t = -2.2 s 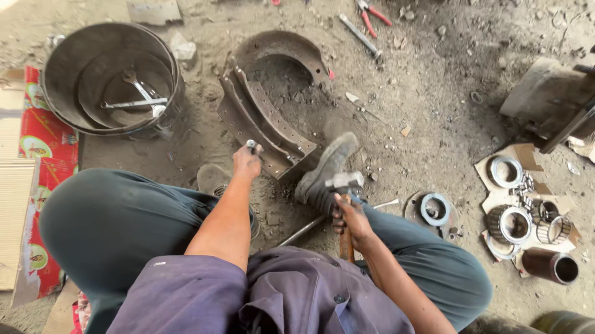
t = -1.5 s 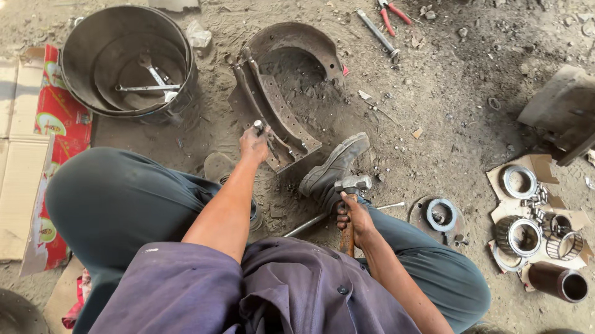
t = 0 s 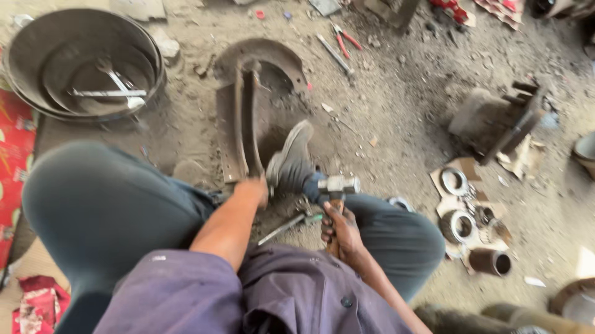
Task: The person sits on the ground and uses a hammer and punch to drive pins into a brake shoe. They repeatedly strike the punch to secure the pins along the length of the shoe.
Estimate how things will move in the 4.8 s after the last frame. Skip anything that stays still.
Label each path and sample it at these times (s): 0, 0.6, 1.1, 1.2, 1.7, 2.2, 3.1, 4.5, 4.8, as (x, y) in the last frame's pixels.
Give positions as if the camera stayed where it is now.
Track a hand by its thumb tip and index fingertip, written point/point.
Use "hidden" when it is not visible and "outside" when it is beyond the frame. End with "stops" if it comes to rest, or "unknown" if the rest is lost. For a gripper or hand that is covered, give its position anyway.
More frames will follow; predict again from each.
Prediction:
wooden-handled hammer: (336, 213) (326, 213) (325, 214) (325, 214) (322, 211) (312, 198) (293, 176) (333, 223) (331, 230)
steel punch: hidden (223, 132) (210, 139) (209, 138) (212, 140) (219, 143) (206, 143) (331, 201) (327, 209)
left hand: (262, 195)/(259, 175) (236, 134)/(224, 142) (220, 141)/(212, 144) (220, 140)/(212, 143) (223, 141)/(214, 144) (227, 145)/(218, 147) (211, 146)/(212, 142) (253, 129)/(224, 119) (247, 134)/(222, 124)
right hand: (327, 205)/(330, 212) (314, 205)/(318, 211) (313, 206)/(318, 212) (314, 206)/(318, 213) (310, 205)/(313, 212) (299, 186)/(299, 196) (282, 165)/(280, 175) (329, 208)/(327, 211) (325, 215)/(323, 220)

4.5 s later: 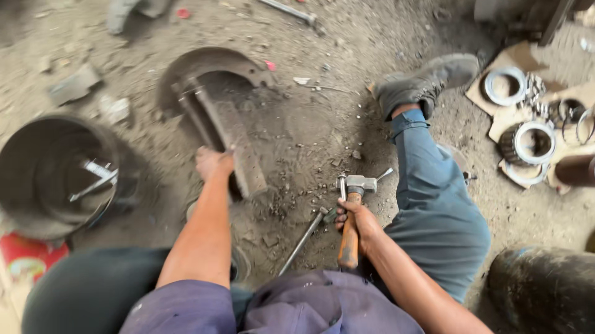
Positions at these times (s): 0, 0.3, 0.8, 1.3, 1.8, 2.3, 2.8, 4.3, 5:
wooden-handled hammer: (352, 215) (353, 224) (350, 217) (360, 213) (377, 159) (376, 167) (400, 170) (359, 207) (358, 208)
steel punch: (343, 188) (344, 200) (343, 192) (354, 189) (352, 144) (345, 161) stops
curved brake shoe: (223, 137) (221, 144) (230, 143) (262, 156) (254, 151) stops
green-handled screwdriver: (365, 188) (365, 188) (365, 188) (365, 188) (365, 188) (353, 201) (348, 201) (264, 147) (268, 150)
left hand: (233, 147)/(202, 151) (234, 151)/(206, 154) (243, 153)/(234, 159) (263, 153)/(260, 166) (301, 153)/(295, 146) (332, 227)/(325, 229) (343, 205)/(341, 200) (293, 123)/(288, 123) (295, 124)/(290, 131)
right hand: (342, 201)/(342, 204) (340, 210)/(341, 215) (340, 202)/(342, 206) (350, 199)/(351, 205) (360, 161)/(371, 148) (362, 167)/(367, 162) (384, 168)/(388, 158) (348, 200)/(348, 200) (345, 201)/(346, 201)

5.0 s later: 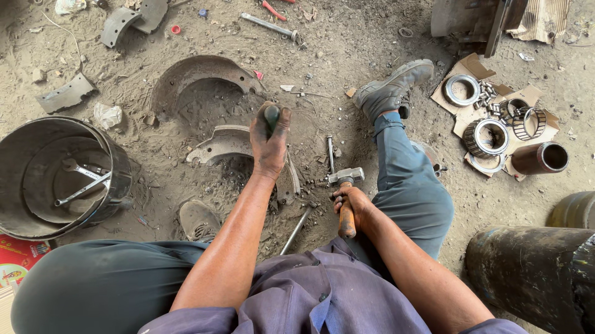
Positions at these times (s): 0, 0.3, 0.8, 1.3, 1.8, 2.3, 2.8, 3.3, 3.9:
wooden-handled hammer: (346, 198) (350, 187) (423, 122) (382, 169) (355, 192) (349, 180) (359, 203) (353, 200) (348, 189)
curved brake shoe: (244, 145) (244, 145) (244, 145) (244, 145) (249, 162) (248, 154) (245, 151) (248, 163) (244, 165)
green-handled screwdriver: (271, 119) (296, 125) (316, 130) (283, 122) (225, 182) (239, 165) (267, 186) (260, 190) (249, 179)
left hand: (290, 108)/(285, 117) (284, 113)/(297, 112) (334, 135)/(330, 135) (300, 116)/(296, 109) (231, 168)/(231, 178) (256, 138)/(253, 145) (256, 151)/(251, 152) (260, 158)/(255, 170) (250, 159)/(247, 166)
right hand: (333, 191)/(334, 192) (348, 181)/(334, 188) (428, 124)/(406, 120) (387, 164)/(370, 164) (345, 184)/(347, 185) (352, 166)/(353, 168) (349, 191)/(350, 193) (342, 192)/(346, 196) (338, 186)/(343, 188)

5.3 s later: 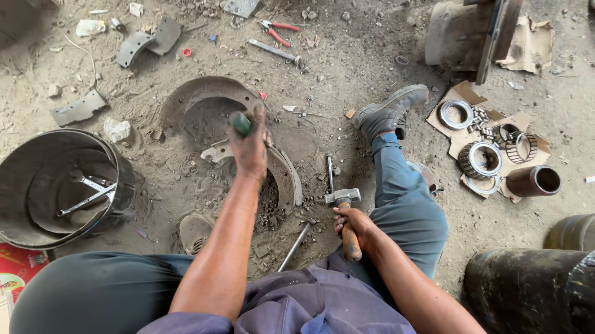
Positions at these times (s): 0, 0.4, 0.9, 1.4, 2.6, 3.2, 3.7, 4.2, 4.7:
wooden-handled hammer: (347, 221) (348, 219) (348, 221) (352, 219) (501, 60) (421, 46) (316, 112) (351, 110) (352, 115)
green-handled screwdriver: (243, 126) (256, 134) (266, 138) (234, 135) (293, 139) (290, 141) (289, 144) (294, 151) (276, 150)
left hand: (260, 108)/(257, 123) (276, 121)/(272, 131) (286, 126)/(284, 142) (250, 117)/(251, 130) (294, 129)/(296, 131) (293, 130)/(294, 138) (307, 143)/(298, 145) (311, 149)/(299, 156) (296, 143)/(281, 143)
right hand: (335, 209)/(339, 215) (336, 207)/(340, 213) (338, 209)/(340, 212) (340, 207)/(340, 208) (492, 102)/(474, 82) (383, 97)/(375, 103) (325, 138)/(325, 128) (358, 123)/(353, 121) (355, 129)/(344, 118)

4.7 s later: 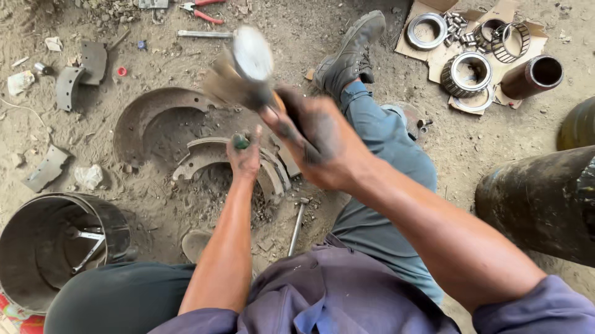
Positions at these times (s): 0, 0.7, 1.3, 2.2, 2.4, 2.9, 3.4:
wooden-handled hammer: (267, 102) (317, 96) (304, 127) (353, 196) (355, 195) (363, 185) (364, 175)
green-handled screwdriver: (242, 144) (264, 148) (270, 159) (187, 125) (163, 132) (168, 124) (159, 123)
left hand: (259, 130)/(245, 135) (284, 137)/(277, 148) (284, 158)/(280, 154) (206, 105)/(206, 120) (166, 111)/(169, 117) (180, 101)/(185, 119) (161, 105)/(162, 108)
right hand: (271, 119)/(263, 107) (330, 153)/(316, 161) (307, 146)/(305, 147) (336, 184)/(341, 189) (340, 181)/(344, 187) (350, 173)/(355, 180) (358, 167)/(363, 172)

